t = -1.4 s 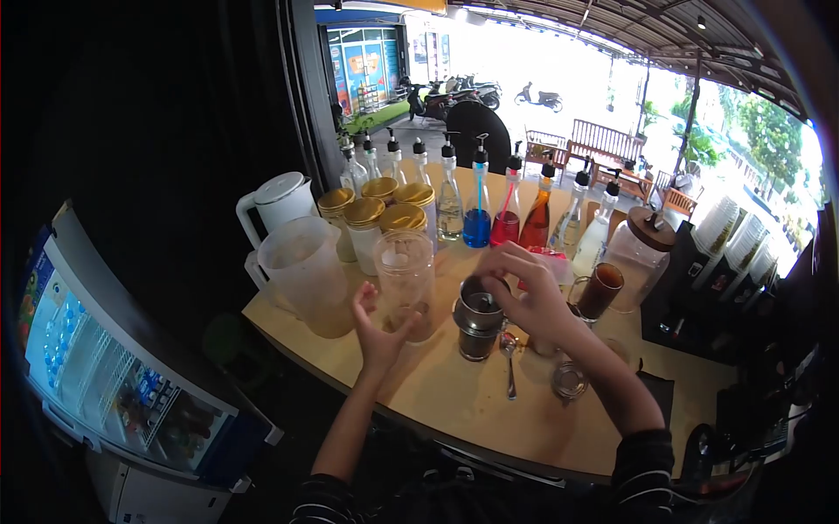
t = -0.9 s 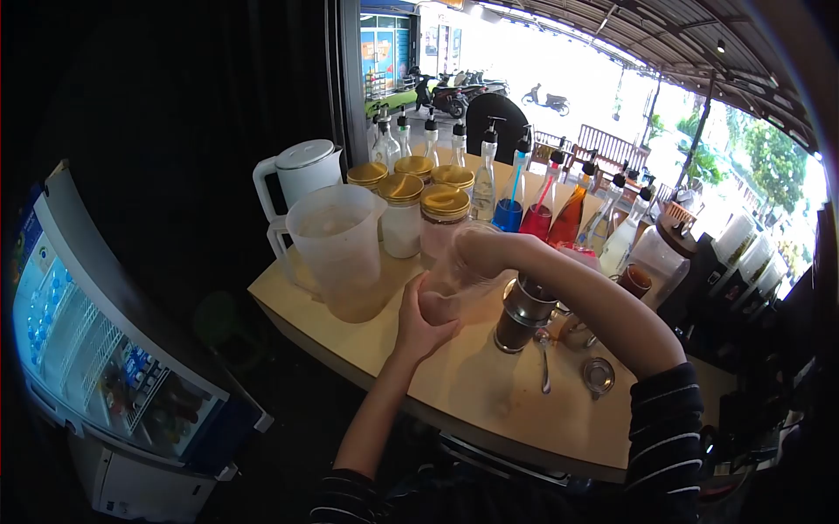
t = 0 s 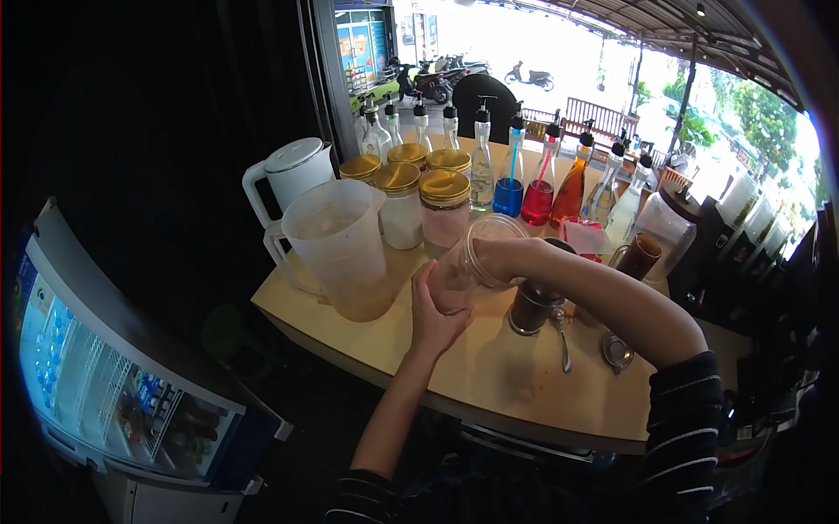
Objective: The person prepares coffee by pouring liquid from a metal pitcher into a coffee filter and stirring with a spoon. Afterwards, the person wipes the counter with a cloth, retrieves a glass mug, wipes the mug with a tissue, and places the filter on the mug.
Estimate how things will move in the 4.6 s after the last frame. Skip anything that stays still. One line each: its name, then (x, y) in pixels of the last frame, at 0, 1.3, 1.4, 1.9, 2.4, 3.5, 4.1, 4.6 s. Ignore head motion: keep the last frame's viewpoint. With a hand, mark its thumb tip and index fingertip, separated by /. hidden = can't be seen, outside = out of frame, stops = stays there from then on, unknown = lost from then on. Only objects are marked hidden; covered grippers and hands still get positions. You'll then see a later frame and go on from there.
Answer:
clear plastic jar: (472, 269) (461, 259) (460, 258) (453, 257) (453, 254) (456, 255) (456, 256) (466, 249)
small plastic scoop: hidden (492, 237) (506, 229) (594, 245) (581, 241) (588, 249) (499, 202) hidden
left hand: (469, 307)/(433, 262) (470, 309)/(429, 269) (475, 309)/(433, 269) (479, 309)/(437, 271) (477, 308)/(437, 271) (483, 307)/(441, 270) (482, 309)/(433, 266) (476, 316)/(449, 295)
right hand: (476, 281)/(455, 282) (542, 231)/(530, 220) (561, 225)/(549, 215) (626, 256)/(615, 245) (611, 255)/(601, 239) (628, 277)/(615, 254) (550, 230)/(527, 202) (605, 237)/(598, 218)

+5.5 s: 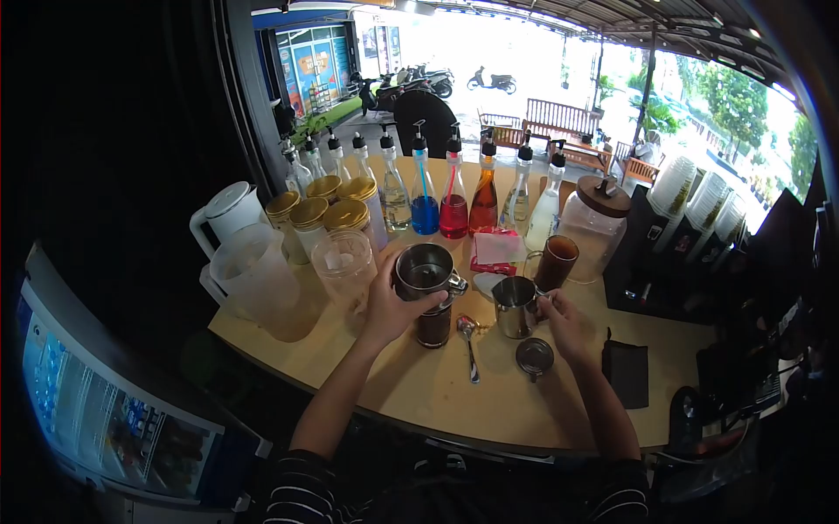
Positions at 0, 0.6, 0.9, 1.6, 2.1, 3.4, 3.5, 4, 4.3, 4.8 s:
metal pitcher: (515, 307) (496, 247) (474, 232) (444, 223) (442, 223) (444, 224) (447, 224) (462, 221) (451, 226) (461, 227)
right hand: (541, 297)/(539, 303) (518, 230)/(531, 230) (480, 207)/(496, 207) (444, 205)/(459, 197) (443, 205)/(463, 198) (449, 210)/(466, 197) (452, 210)/(469, 197) (464, 208)/(476, 196) (456, 213)/(471, 200) (468, 213)/(482, 200)

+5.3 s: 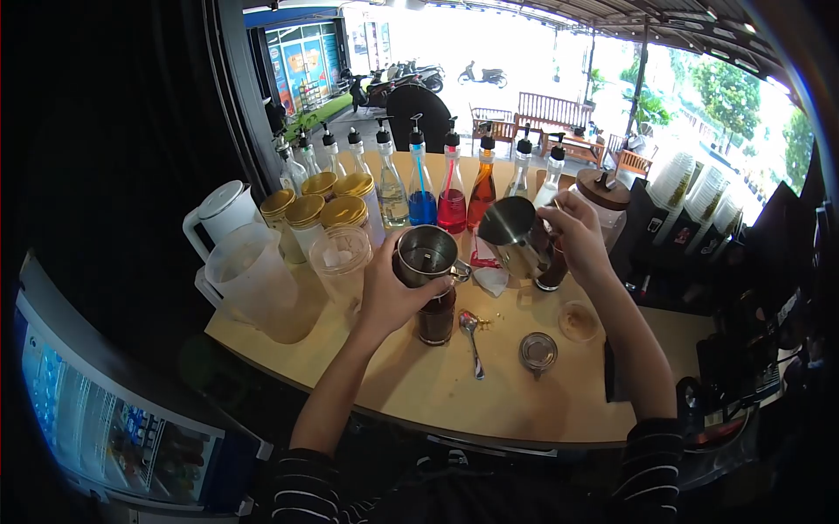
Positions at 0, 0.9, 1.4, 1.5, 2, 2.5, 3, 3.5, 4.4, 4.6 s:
metal coffee filter: (426, 257) (424, 259) (439, 263) (460, 261) (540, 337) (541, 343) stops
metal pitcher: (515, 236) (533, 292) stops
red tissue pack: (485, 254) (485, 254) (485, 254) (485, 254) (485, 254) (485, 254) (490, 245) (489, 246) (435, 231) (416, 241)
left hand: (448, 282)/(418, 234) (448, 278)/(417, 237) (463, 286)/(431, 241) (486, 288)/(452, 239) (558, 362)/(539, 316) (552, 364)/(534, 313) (434, 312)/(424, 288) (422, 307)/(412, 285) (419, 308)/(394, 277) (435, 324)/(396, 282)
right hand: (540, 208)/(549, 212) (555, 281)/(563, 285) (554, 292)/(556, 289) (562, 292)/(565, 285) (588, 323)/(593, 315) (566, 302)/(572, 289) (497, 266)/(491, 228) (498, 268)/(491, 241) (441, 238)/(437, 228) (421, 250)/(416, 235)

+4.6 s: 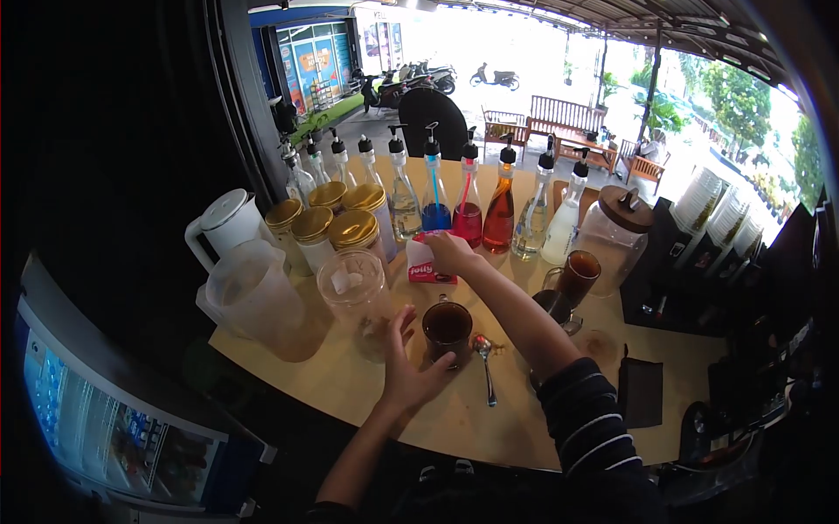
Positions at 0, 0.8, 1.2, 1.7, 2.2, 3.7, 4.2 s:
glass mug of coffee: (447, 334) (447, 314) (483, 262) (514, 246) (518, 250) stops
glass mug of coffee: (575, 279) (575, 279) (578, 278) (576, 278) (568, 269) stops
left hand: (449, 353)/(409, 308) (468, 333)/(446, 296) (503, 279)/(480, 242) (533, 258)/(507, 228) (535, 260)/(512, 232) (506, 280)/(478, 238) (445, 360)/(432, 324)
right hand: (435, 268)/(429, 252) (536, 282)/(536, 254) (582, 276)/(591, 245) (569, 288)/(600, 244) (561, 275)/(593, 230) (564, 283)/(584, 246) (485, 364)/(493, 362)

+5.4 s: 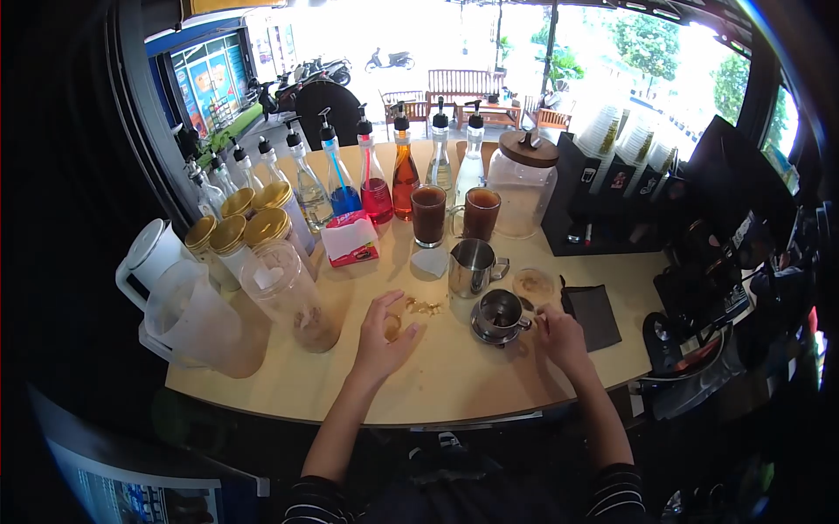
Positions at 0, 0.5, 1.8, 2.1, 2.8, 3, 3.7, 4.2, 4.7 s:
metal spoon: (540, 313) hidden (534, 329) stops
dark cloth: (593, 316) (593, 316) (386, 353) (413, 303) (430, 304) (385, 343) (467, 372) (409, 321) (464, 379)
left hand: (417, 327)/(402, 294) (395, 325)/(373, 295) (316, 387)/(283, 368) (313, 395)/(282, 379) unknown
right hand: (537, 317)/(542, 316) (535, 329)/(541, 305) (382, 370)/(375, 341) (397, 320)/(399, 295) (415, 312)/(431, 285) (379, 359)/(371, 330) (452, 393)/(446, 362) (388, 333)/(397, 304) (446, 394)/(447, 363)

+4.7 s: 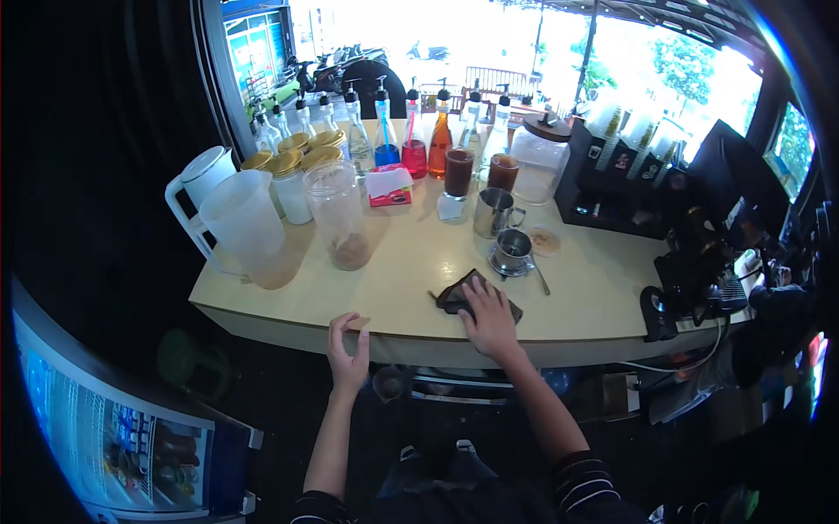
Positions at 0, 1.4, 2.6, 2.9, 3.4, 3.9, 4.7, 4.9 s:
dark cloth: (476, 299) (590, 305) hidden hidden hidden hidden hidden hidden
left hand: (366, 331)/(356, 315) (579, 333)/(575, 306) outside outside outside outside unknown
right hand: (458, 314)/(462, 285) (591, 320)/(596, 296) (382, 497)/(385, 491) (331, 522)/(331, 515) outside unknown

